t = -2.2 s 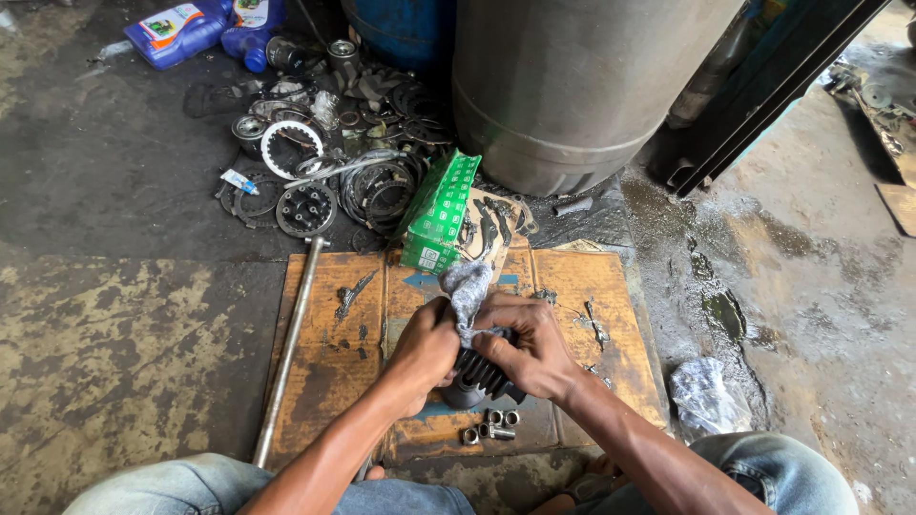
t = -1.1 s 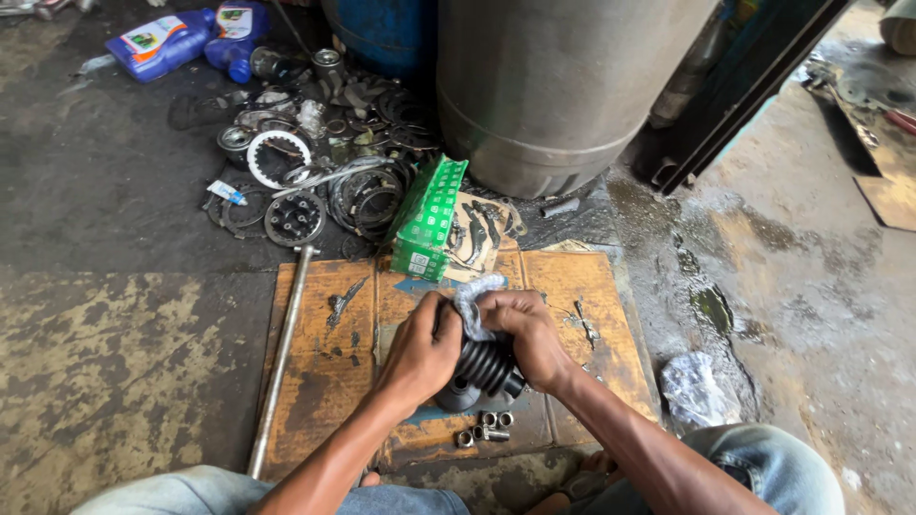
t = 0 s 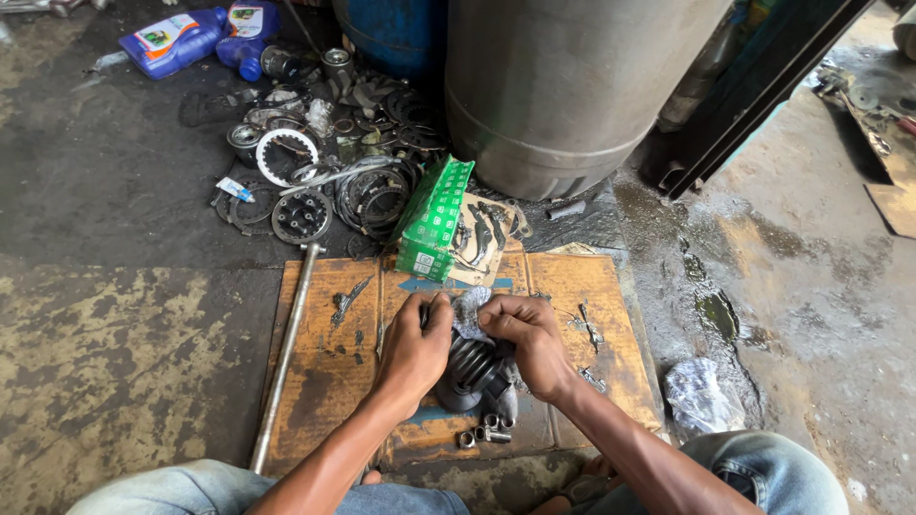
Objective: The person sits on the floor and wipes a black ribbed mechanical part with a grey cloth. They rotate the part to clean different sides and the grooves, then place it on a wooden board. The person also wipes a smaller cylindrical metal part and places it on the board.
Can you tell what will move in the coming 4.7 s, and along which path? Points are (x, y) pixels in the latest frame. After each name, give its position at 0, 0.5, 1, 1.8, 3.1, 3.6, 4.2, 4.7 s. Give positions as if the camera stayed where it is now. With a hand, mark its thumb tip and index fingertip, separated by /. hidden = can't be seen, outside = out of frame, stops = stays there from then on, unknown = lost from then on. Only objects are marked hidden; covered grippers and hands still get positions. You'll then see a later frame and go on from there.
left hand: (446, 299)/(446, 314) (451, 314)/(450, 310) (450, 299)/(445, 312) (452, 294)/(457, 301) (438, 320)/(450, 342) (442, 306)/(457, 333) (452, 292)/(453, 319) (452, 303)/(452, 317)
right hand: (493, 323)/(487, 334) (525, 307)/(512, 312) (482, 308)/(471, 317) (489, 309)/(480, 315) (463, 359)/(457, 361) (478, 363)/(473, 327) (493, 352)/(474, 314) (491, 347)/(477, 325)

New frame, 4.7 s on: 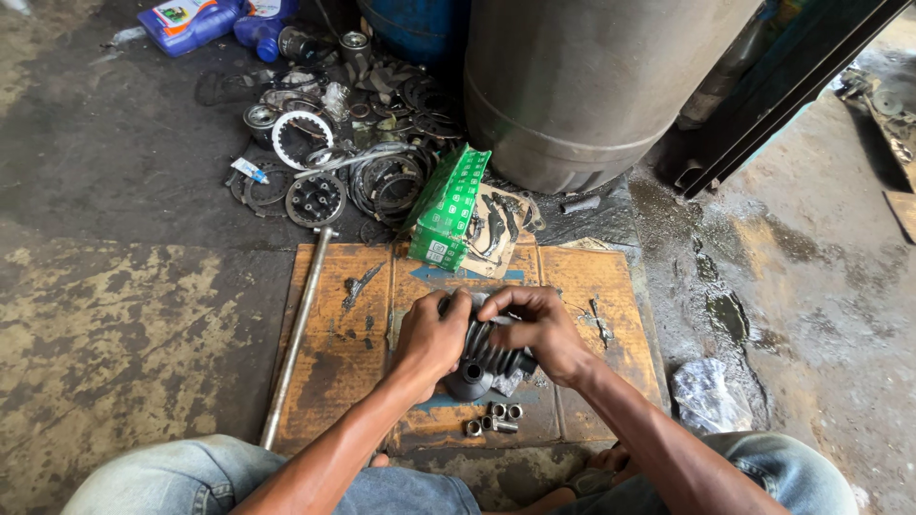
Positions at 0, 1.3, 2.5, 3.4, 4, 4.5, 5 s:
black ribbed rubber boot: (487, 346) (443, 306) (467, 328) (478, 340) (484, 335) (487, 308) (454, 288)
grey cloth: (494, 315) (472, 298) (504, 344) (498, 345) (506, 371) (516, 368) (470, 290)
left hand: (464, 292)/(462, 306) (439, 282)/(429, 294) (462, 284)/(469, 309) (464, 284)/(469, 302) (476, 309)/(473, 319) (484, 313)/(481, 322) (436, 282)/(441, 292)
right hand: (501, 337)/(488, 316) (481, 345)/(478, 339) (496, 327)/(485, 301) (492, 329)/(480, 311) (492, 309)/(495, 308) (518, 275)/(518, 280) (461, 325)/(460, 300)

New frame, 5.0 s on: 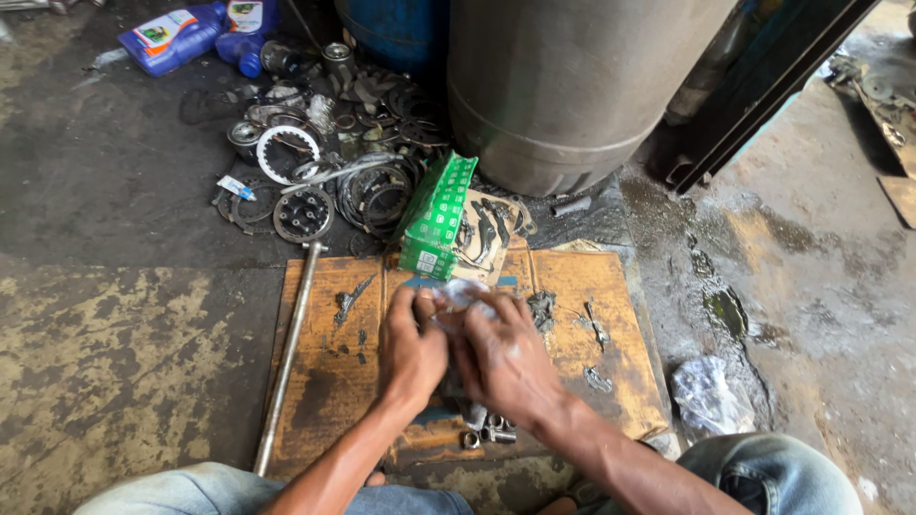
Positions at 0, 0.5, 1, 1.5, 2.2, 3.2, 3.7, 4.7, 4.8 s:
black ribbed rubber boot: (446, 298) (416, 281) (451, 315) (444, 316) (434, 319) (466, 308) (489, 319) (471, 329) (485, 336)
grey cloth: (461, 300) (453, 369) (480, 379) (493, 375) (461, 290) (495, 300) (504, 291) (494, 318) (492, 301)
left hand: (427, 293)/(433, 303) (388, 292)/(400, 291) (421, 285)/(432, 301) (475, 317)/(479, 328) (421, 291)/(436, 304) (477, 312)/(472, 299) (477, 326)/(471, 291) (484, 337)/(481, 326) (488, 352)/(485, 332)
right hand: (453, 337)/(451, 312) (450, 368)/(444, 349) (480, 331)/(476, 312) (485, 309)/(478, 300) (478, 338)/(467, 318) (502, 297)/(488, 285) (520, 292)/(501, 292) (498, 296)/(485, 299) (499, 302)/(485, 310)

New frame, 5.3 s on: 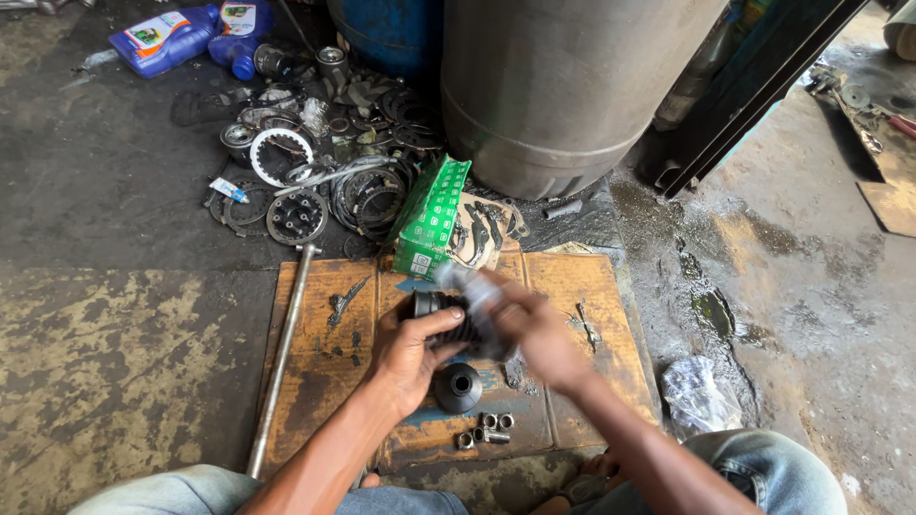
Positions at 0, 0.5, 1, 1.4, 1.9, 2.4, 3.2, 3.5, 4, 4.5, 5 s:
black ribbed rubber boot: (455, 319) (454, 324) (485, 346) (461, 318) (447, 339) (449, 344) (479, 362) (459, 330) (451, 348) (464, 345) (456, 334)
grey cloth: (479, 303) (471, 296) (487, 307) (517, 297) (474, 312) (474, 311) (503, 333) (514, 338) (475, 316) (492, 318) (508, 327)
left hand: (455, 316)/(452, 301) (465, 324)/(463, 315) (484, 364)/(481, 334) (457, 322)/(448, 297) (451, 320)/(454, 311) (450, 313)/(462, 316) (488, 368)/(492, 340) (454, 321)/(456, 310) (462, 333)/(463, 322) (481, 362)/(480, 330) (463, 351)/(464, 315)
right hand: (499, 304)/(479, 287) (492, 306)/(480, 306) (497, 306)/(487, 312) (543, 268)/(519, 284) (493, 338)/(478, 307) (494, 330)/(492, 319) (496, 317)/(496, 326) (537, 273)/(523, 292) (491, 329)/(482, 320) (495, 314)/(497, 316) (537, 284)/(517, 287)

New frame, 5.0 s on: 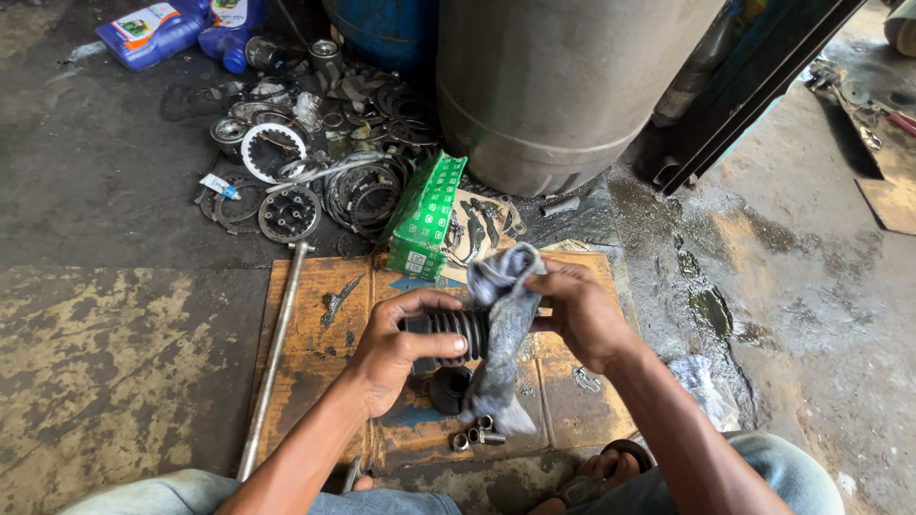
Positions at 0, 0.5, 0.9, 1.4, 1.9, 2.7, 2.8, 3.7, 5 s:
black ribbed rubber boot: (451, 333) (442, 330) (448, 352) (469, 362) (437, 314) (439, 337) (439, 337) (473, 371) (428, 340)
grey cloth: (504, 326) (487, 307) (470, 312) (497, 351) (503, 307) (471, 307) (471, 307) (476, 299) (459, 309)
left hand: (458, 351)/(459, 314) (449, 326)/(448, 309) (454, 332)/(459, 326) (481, 379)/(488, 345) (428, 297)/(433, 296) (437, 306)/(449, 322) (438, 306)/(450, 322) (482, 344)/(481, 344) (429, 288)/(440, 295)
right hand: (533, 282)/(514, 286) (505, 316)/(490, 307) (483, 335)/(482, 315) (492, 321)/(491, 323) (527, 282)/(521, 289) (487, 344)/(478, 318) (487, 337)/(473, 312) (477, 318)/(482, 312) (451, 340)/(448, 317)

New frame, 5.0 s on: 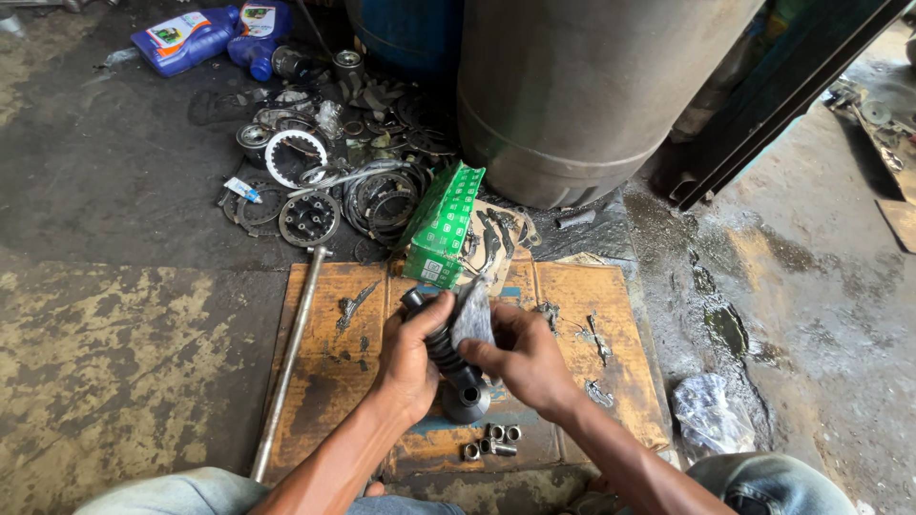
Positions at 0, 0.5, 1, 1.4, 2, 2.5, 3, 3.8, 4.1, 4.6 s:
black ribbed rubber boot: (442, 348) (440, 353) (446, 358) (452, 363) (455, 364) (449, 358) (459, 399) (446, 366) (435, 360) (446, 362)
grey cloth: (474, 318) (484, 338) (472, 330) (473, 331) (480, 332) (487, 328) (455, 335) (474, 327) (467, 328) (478, 320)
left hand: (445, 296)/(455, 303) (408, 278)/(440, 310) (412, 280)/(455, 311) (417, 279)/(465, 316) (418, 279)/(459, 315) (411, 279)/(458, 304) (441, 304)/(477, 331) (408, 290)/(458, 325) (398, 281)/(448, 324) (422, 288)/(461, 327)
right hand: (465, 349)/(462, 325) (490, 346)/(482, 341) (466, 354)/(461, 359) (467, 355)/(456, 346) (481, 351)/(477, 352) (483, 353)/(480, 348) (467, 369)/(455, 355) (477, 347)/(473, 335) (493, 349)/(473, 323) (496, 343)/(477, 327)

